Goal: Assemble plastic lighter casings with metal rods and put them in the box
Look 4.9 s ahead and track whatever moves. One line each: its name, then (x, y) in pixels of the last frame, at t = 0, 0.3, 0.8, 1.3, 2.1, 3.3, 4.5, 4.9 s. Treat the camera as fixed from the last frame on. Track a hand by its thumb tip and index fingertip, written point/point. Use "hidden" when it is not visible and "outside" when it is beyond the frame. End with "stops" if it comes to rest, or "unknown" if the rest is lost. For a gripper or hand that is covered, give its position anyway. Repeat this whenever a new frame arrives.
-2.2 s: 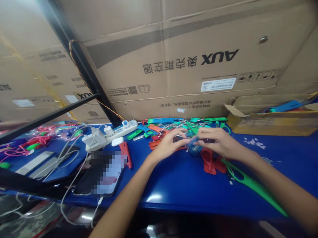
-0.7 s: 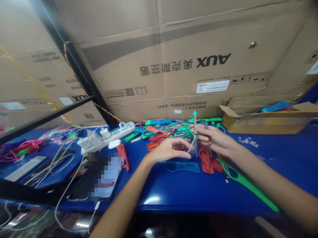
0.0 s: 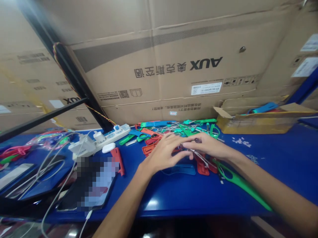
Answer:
blue plastic lighter casing half: (179, 170) (179, 170) (173, 167) (178, 166) (178, 166) (173, 167) stops
metal rod with green tip and white wires: hidden (161, 139) (159, 126) (164, 133) (160, 153) (150, 168) (149, 172) (150, 172)
metal rod with green tip and white wires: (200, 157) (208, 147) hidden hidden hidden hidden hidden hidden
small dark hand tool: (197, 141) hidden hidden hidden (192, 148) (186, 163) stops
left hand: (188, 151)/(194, 140) (168, 135)/(172, 134) (160, 130)/(162, 124) (167, 134)/(168, 132) (161, 154)/(165, 149) (155, 168)/(159, 162) (156, 169)/(160, 168) (155, 170)/(160, 167)
right hand: (182, 144)/(180, 150) (195, 129)/(196, 131) (185, 170)/(183, 162) (183, 136)/(183, 128) (186, 148)/(183, 148) (181, 168)/(181, 169) stops

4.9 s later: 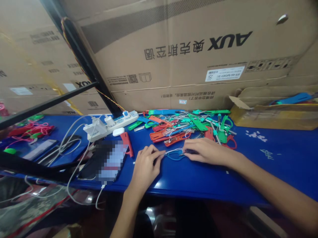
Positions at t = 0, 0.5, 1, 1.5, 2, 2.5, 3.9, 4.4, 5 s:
right hand: (186, 155)/(186, 157) (184, 155)/(184, 157) (184, 156)/(185, 158) (181, 155)/(182, 157) (181, 153)/(184, 156) (179, 152)/(179, 156) (182, 153)/(181, 156) (182, 152)/(180, 154) (188, 160)/(182, 154)

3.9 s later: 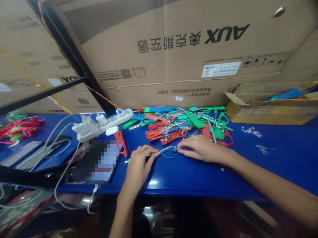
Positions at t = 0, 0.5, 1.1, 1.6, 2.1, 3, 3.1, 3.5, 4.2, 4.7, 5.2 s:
metal rod with green tip and white wires: (150, 155) (149, 156) (150, 155) (153, 160) stops
left hand: (158, 153)/(160, 154) (157, 153)/(160, 154) (158, 153)/(160, 154) (163, 158)/(168, 152) (161, 158)/(171, 153) stops
right hand: (179, 151)/(178, 153) (179, 150)/(177, 152) (186, 158)/(179, 151) (180, 149)/(174, 148) (180, 155)/(174, 155) (179, 152)/(177, 154) (180, 152)/(177, 155) (180, 152)/(179, 155) (175, 151)/(176, 152) (180, 154)/(177, 155) (181, 160)/(177, 156)

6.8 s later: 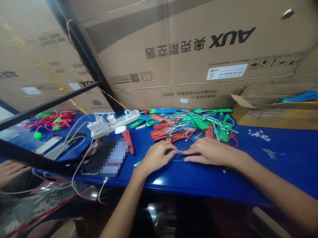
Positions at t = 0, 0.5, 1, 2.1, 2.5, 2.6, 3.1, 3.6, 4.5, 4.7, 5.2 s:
blue plastic lighter casing half: (180, 157) (180, 156) (179, 155) (180, 151) (180, 149) (181, 149) (182, 148) (183, 148) (189, 151) stops
metal rod with green tip and white wires: (158, 157) (158, 157) (158, 158) (160, 151) (161, 146) (162, 145) (164, 144) (160, 146) (166, 146) (168, 147) (162, 147)
small dark hand tool: hidden hidden hidden hidden hidden hidden hidden hidden hidden (224, 125) (233, 123)
left hand: (176, 151)/(179, 153) (174, 151)/(178, 151) (174, 152)/(177, 150) (175, 145)/(180, 149) (174, 141)/(175, 143) (173, 140)/(174, 142) (176, 140)/(178, 140) (169, 145)/(168, 147) (169, 148)/(168, 150) (170, 148)/(168, 150) (175, 133)/(169, 138)
right hand: (186, 160)/(181, 156) (184, 159)/(177, 156) (183, 158)/(177, 156) (183, 152)/(183, 153) (186, 152)/(184, 150) (186, 152)/(184, 150) (187, 150)/(183, 146) (192, 151)/(186, 151) unknown

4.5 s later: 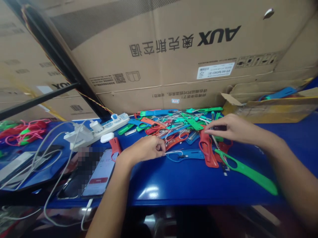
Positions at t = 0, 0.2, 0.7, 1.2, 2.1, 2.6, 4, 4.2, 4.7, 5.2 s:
small green plastic trigger piece: hidden hidden hidden hidden (180, 116) (185, 137) (177, 155) stops
small dark hand tool: hidden (218, 125) (225, 122) (221, 118) (209, 126) (200, 132) (193, 150) stops
left hand: (163, 155)/(163, 156) (165, 155)/(163, 156) (169, 137)/(163, 143) (169, 143)/(171, 134) (170, 131)/(173, 120) (179, 136)/(185, 133) (172, 155)/(170, 156) stops

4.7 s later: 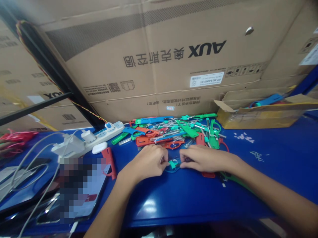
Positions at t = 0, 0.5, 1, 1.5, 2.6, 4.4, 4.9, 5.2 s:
blue plastic lighter casing half: (177, 165) (177, 165) (177, 164) (177, 164) (174, 165) (184, 163) stops
metal rod with green tip and white wires: hidden hidden hidden hidden (149, 165) (126, 206) stops
small dark hand tool: (188, 159) (187, 160) hidden hidden hidden (314, 147) (291, 139) (286, 139)
left hand: (166, 163)/(165, 165) (168, 163)/(165, 165) (169, 160)/(167, 163) (170, 164)/(166, 165) (159, 161)/(161, 162) (178, 159)/(175, 161) (172, 160)/(174, 158) (135, 188)/(138, 180)
right hand: (181, 167)/(186, 166) (180, 165)/(187, 166) (180, 166)/(186, 165) (181, 166)/(185, 165) (178, 168)/(179, 173) (299, 137)/(287, 135) (276, 140)/(278, 132) (269, 140)/(270, 131)

